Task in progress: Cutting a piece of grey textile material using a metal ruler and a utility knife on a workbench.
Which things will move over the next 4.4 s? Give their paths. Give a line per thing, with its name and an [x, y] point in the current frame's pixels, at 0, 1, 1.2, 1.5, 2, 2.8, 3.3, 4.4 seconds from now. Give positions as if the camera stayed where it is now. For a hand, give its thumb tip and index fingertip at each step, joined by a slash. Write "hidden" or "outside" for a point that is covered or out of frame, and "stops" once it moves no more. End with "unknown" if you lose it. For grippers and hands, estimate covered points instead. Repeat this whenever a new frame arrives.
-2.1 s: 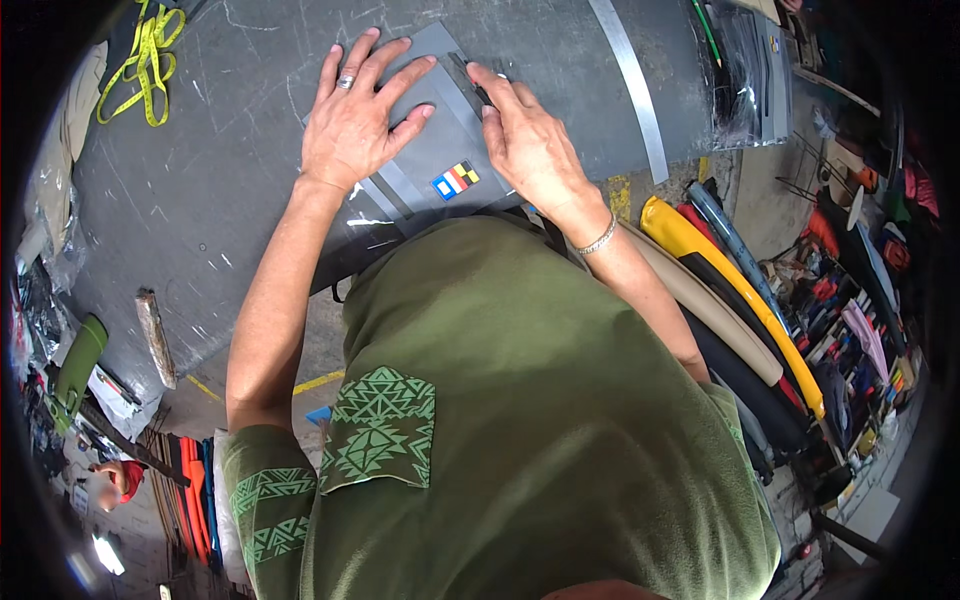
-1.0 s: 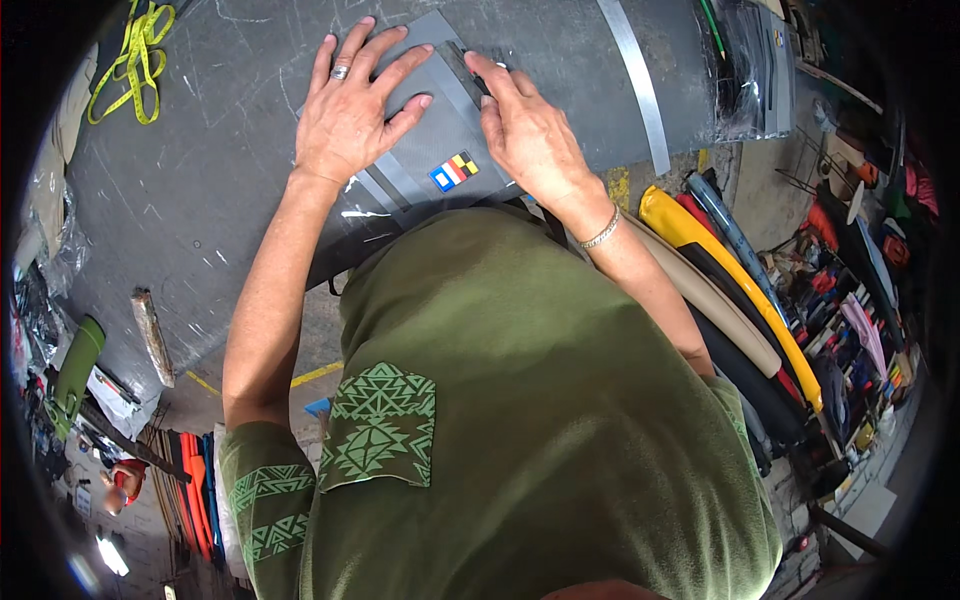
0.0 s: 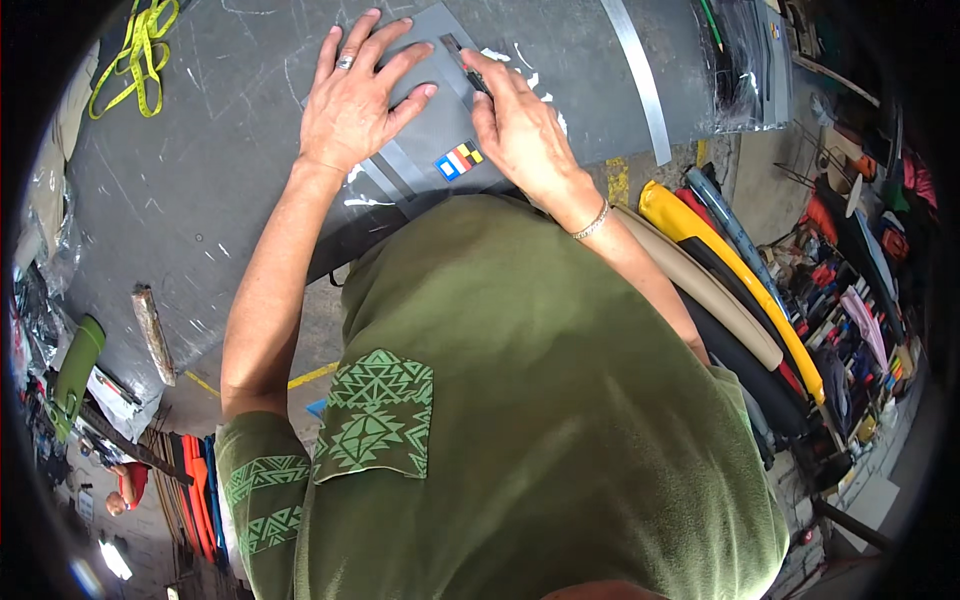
grey textile piece with slots and colorful patch: [426, 114] [426, 114] [426, 114] [426, 114] [426, 114] [488, 131] [485, 140] [480, 107]
utility knife: [473, 73] [473, 76] [473, 77] [473, 77] [489, 71] [548, 26] [520, 34] [670, 81]
metal ruler: [642, 76] [642, 76] [642, 76] [642, 76] [642, 76] [642, 76] [642, 76] [639, 51]
left hand: [437, 89]/[436, 45] [433, 94]/[420, 50] [434, 94]/[421, 50] [435, 94]/[422, 50] [434, 80]/[419, 28] [471, 28]/[469, 23] [460, 57]/[429, 42] [395, 40]/[397, 40]

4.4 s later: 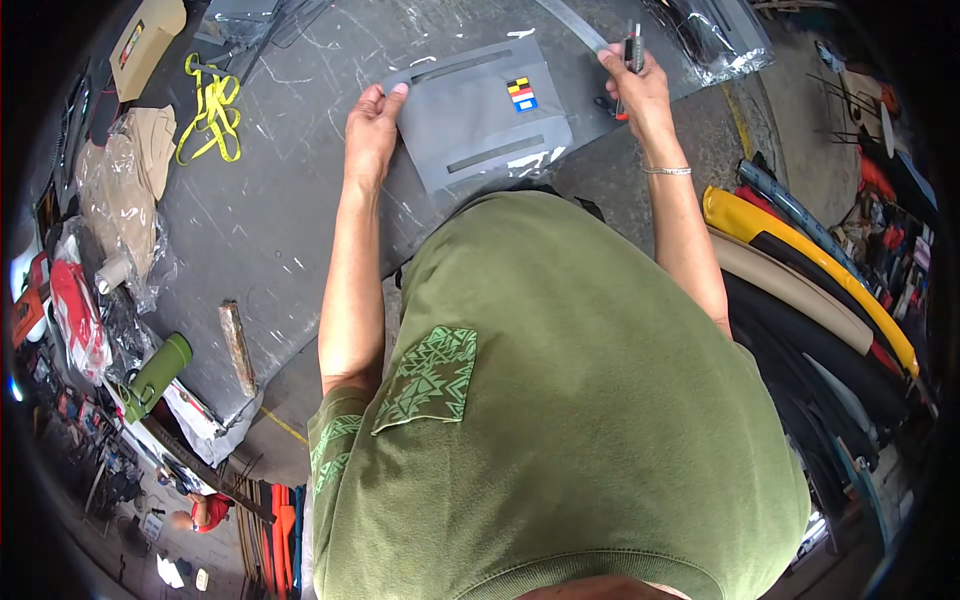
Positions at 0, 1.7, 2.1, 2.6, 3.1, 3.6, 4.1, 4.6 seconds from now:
grey textile piece with slots and colorful patch: [480, 117] [488, 85] stops
utility knife: [634, 51] [470, 107] stops
metal ruler: [586, 33] [594, 58] stops
left hand: [406, 85]/[411, 87] [442, 112]/[416, 83] [442, 111]/[419, 84] unknown
right hand: [598, 50]/[613, 56] [490, 119]/[466, 89] stops

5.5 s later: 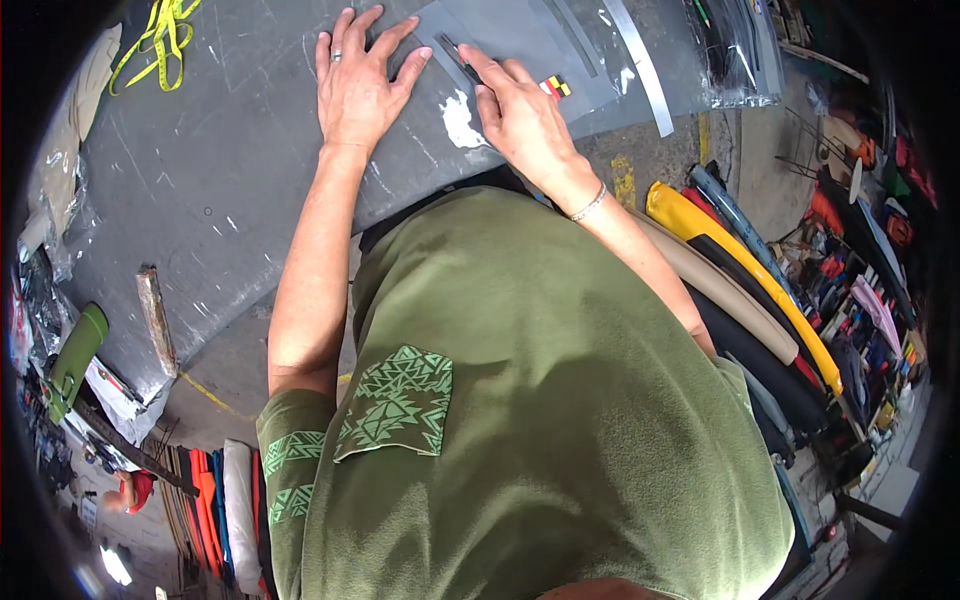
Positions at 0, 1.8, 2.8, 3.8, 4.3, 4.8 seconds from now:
grey textile piece with slots and colorful patch: [516, 49] [516, 49] [532, 45] [505, 77] stops
utility knife: [466, 67] [461, 60] [500, 51] [527, 83] [477, 81] [471, 91]
right hand: [489, 92]/[472, 51] [486, 96]/[470, 52] [476, 67]/[481, 80] [509, 97]/[514, 106] [487, 105]/[485, 72] [487, 110]/[471, 78]

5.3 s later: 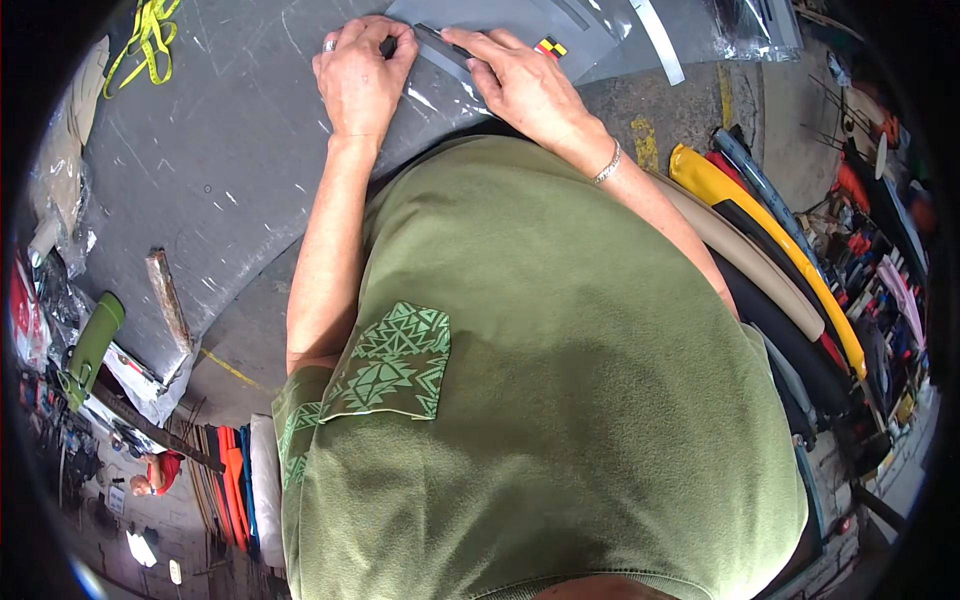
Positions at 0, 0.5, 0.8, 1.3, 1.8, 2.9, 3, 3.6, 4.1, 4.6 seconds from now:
grey textile piece with slots and colorful patch: [492, 31] [493, 33] [491, 33] [494, 32] [498, 33] [423, 16] stops
utility knife: [454, 45] [454, 46] [450, 48] [559, 72] [575, 81] hidden hidden hidden hidden hidden
left hand: [412, 37]/[404, 33] [416, 36]/[408, 32] [415, 35]/[405, 35] [429, 46]/outside [407, 13]/[388, 3] unknown
right hand: [478, 66]/[454, 37] [478, 73]/[453, 39] [481, 73]/[454, 41] [538, 82]/[556, 80] [538, 96]/[558, 95] [545, 7]/outside [505, 35]/[494, 14] [460, 110]/[447, 54] [545, 107]/[565, 97] [502, 77]/[492, 97]

